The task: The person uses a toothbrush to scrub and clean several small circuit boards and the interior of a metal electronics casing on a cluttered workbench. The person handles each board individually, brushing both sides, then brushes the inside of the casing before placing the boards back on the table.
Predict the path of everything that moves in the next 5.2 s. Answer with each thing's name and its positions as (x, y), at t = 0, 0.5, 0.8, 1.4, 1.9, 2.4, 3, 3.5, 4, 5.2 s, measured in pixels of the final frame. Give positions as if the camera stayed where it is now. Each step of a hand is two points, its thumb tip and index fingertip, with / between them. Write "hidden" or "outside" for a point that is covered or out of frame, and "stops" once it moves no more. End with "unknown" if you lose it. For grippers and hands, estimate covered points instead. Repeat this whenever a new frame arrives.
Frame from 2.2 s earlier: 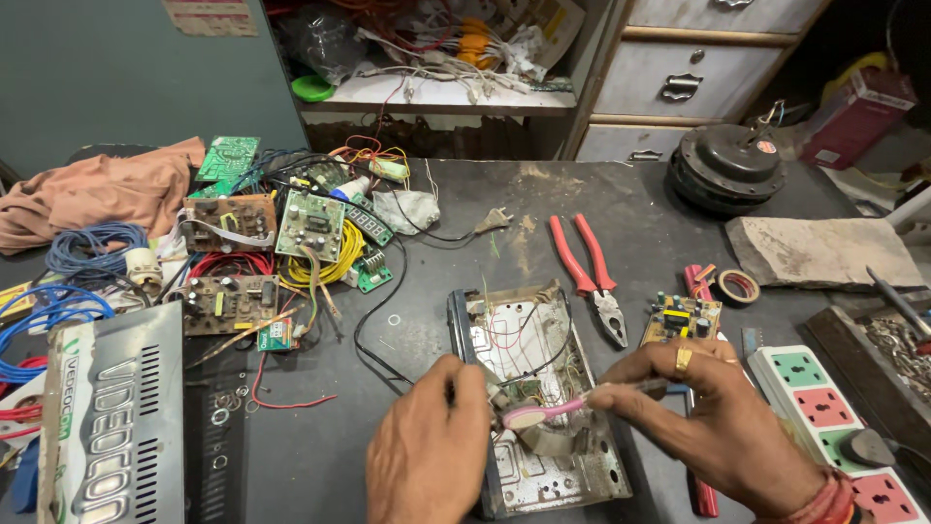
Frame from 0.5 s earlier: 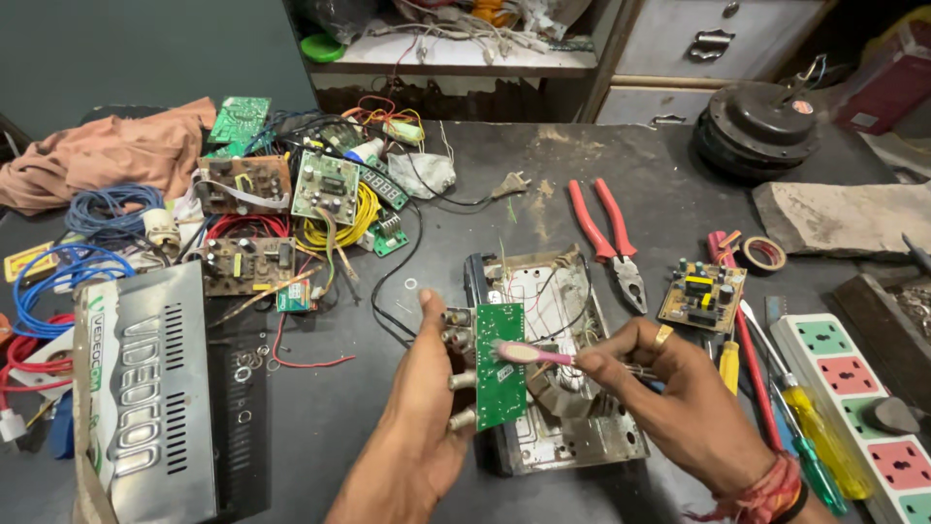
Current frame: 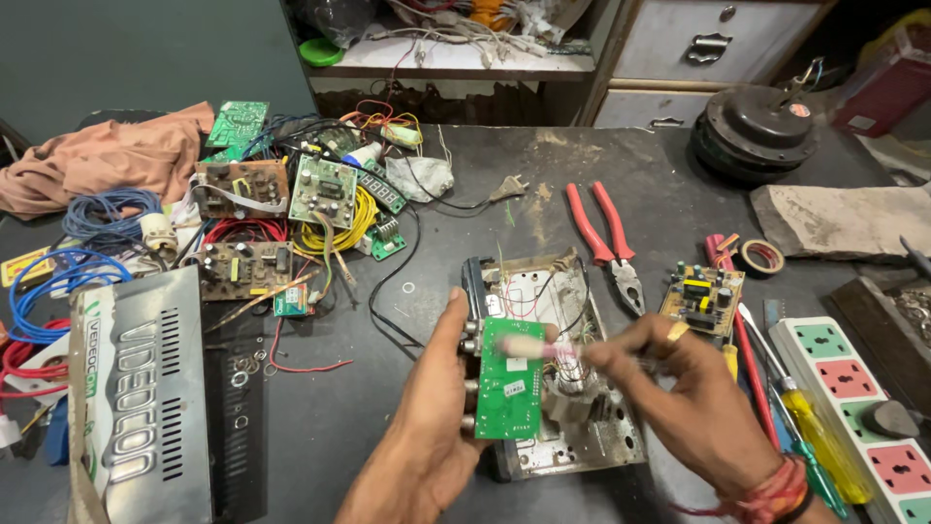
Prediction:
pink toothbrush: (576, 352) (581, 354) (635, 293) (602, 302) (609, 301) (582, 345) (635, 279) (654, 343) hidden (544, 353)
green circuit board with metal connectors: (506, 378) (498, 372) (496, 357) (516, 321) (490, 305) (487, 304) (508, 316) (487, 347) (506, 356) (463, 298)
left hand: (455, 297)/(544, 332) (441, 294)/(537, 325) (415, 290)/(519, 319) (521, 325)/(474, 290) (483, 298)/(463, 278) (485, 303)/(467, 283) (497, 306)/(485, 275) (481, 316)/(534, 296) (505, 332)/(561, 315) (442, 287)/(436, 282)
right hand: (589, 380)/(584, 379) (603, 375)/(600, 380) (579, 376)/(574, 353) (567, 369)/(557, 370) (619, 324)/(599, 354) (587, 362)/(599, 383) (598, 341)/(570, 354) (567, 405)/(541, 387) (520, 466)/(499, 423) (585, 372)/(581, 371)

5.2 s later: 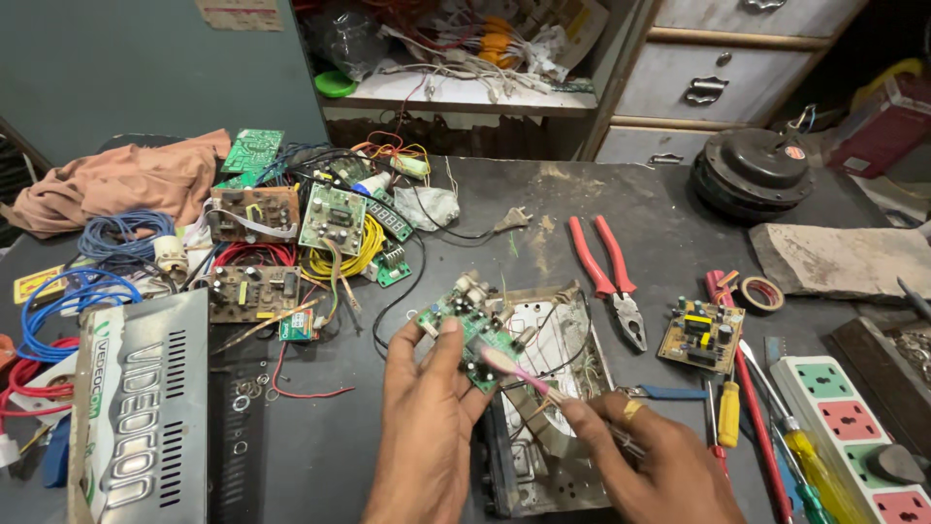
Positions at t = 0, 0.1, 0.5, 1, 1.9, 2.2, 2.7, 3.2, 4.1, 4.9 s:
pink toothbrush: (550, 392) (561, 381) (559, 388) (565, 401) (342, 489) stops
green circuit board with metal connectors: (470, 332) (474, 330) (494, 352) (487, 339) (484, 340) (545, 409) (570, 469) (563, 453) (576, 437) (581, 436)
left hand: (450, 322)/(443, 315) (454, 321)/(444, 310) (478, 331)/(473, 321) (465, 327)/(459, 313) (467, 319)/(467, 306) (533, 367)/(518, 351) (556, 424)/(542, 400) (555, 430)/(532, 372) (550, 418)/(533, 376) (558, 427)/(542, 374)
right hand: (589, 410)/(585, 408) (586, 417)/(586, 410) (582, 415)/(581, 398) (591, 440)/(582, 436) (518, 489)/(511, 469) (594, 472)/(587, 421) (588, 390)/(593, 361) (621, 379)/(622, 381) (614, 418)/(620, 393) (603, 429)/(598, 381)

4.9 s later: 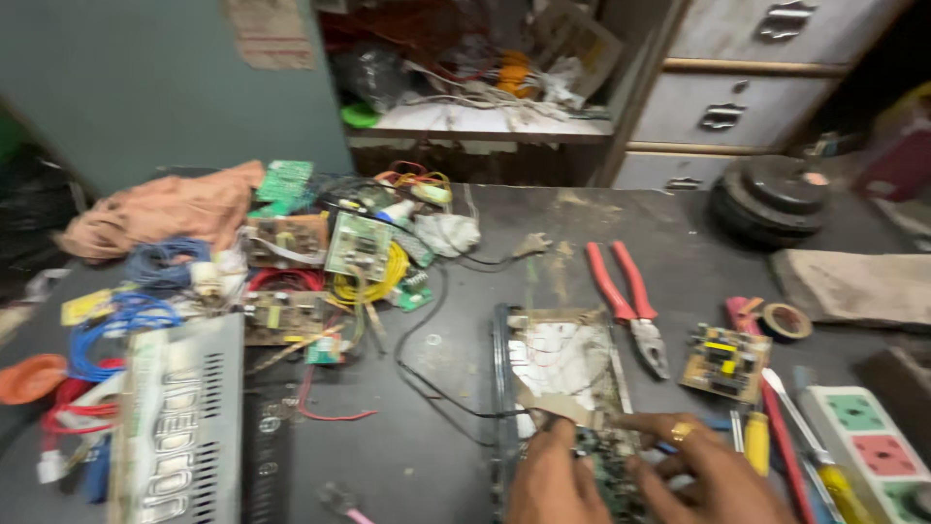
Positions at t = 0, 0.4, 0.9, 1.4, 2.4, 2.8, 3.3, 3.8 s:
green circuit board with metal connectors: (605, 473) (606, 476) (599, 463) (596, 459) (594, 439) (616, 442) (619, 450) (597, 440)
left hand: (581, 463)/(564, 408) (581, 474)/(568, 416) (569, 463)/(567, 415) (575, 463)/(567, 420) (607, 443)/(561, 373) (592, 404)/(559, 427) (593, 416)/(564, 404) (578, 442)/(546, 374)
right hand: (627, 467)/(620, 417) (628, 470)/(622, 419) (623, 467)/(614, 423) (624, 463)/(617, 419) (625, 444)/(611, 406) (636, 424)/(625, 389) (636, 430)/(626, 391) (650, 435)/(661, 383)

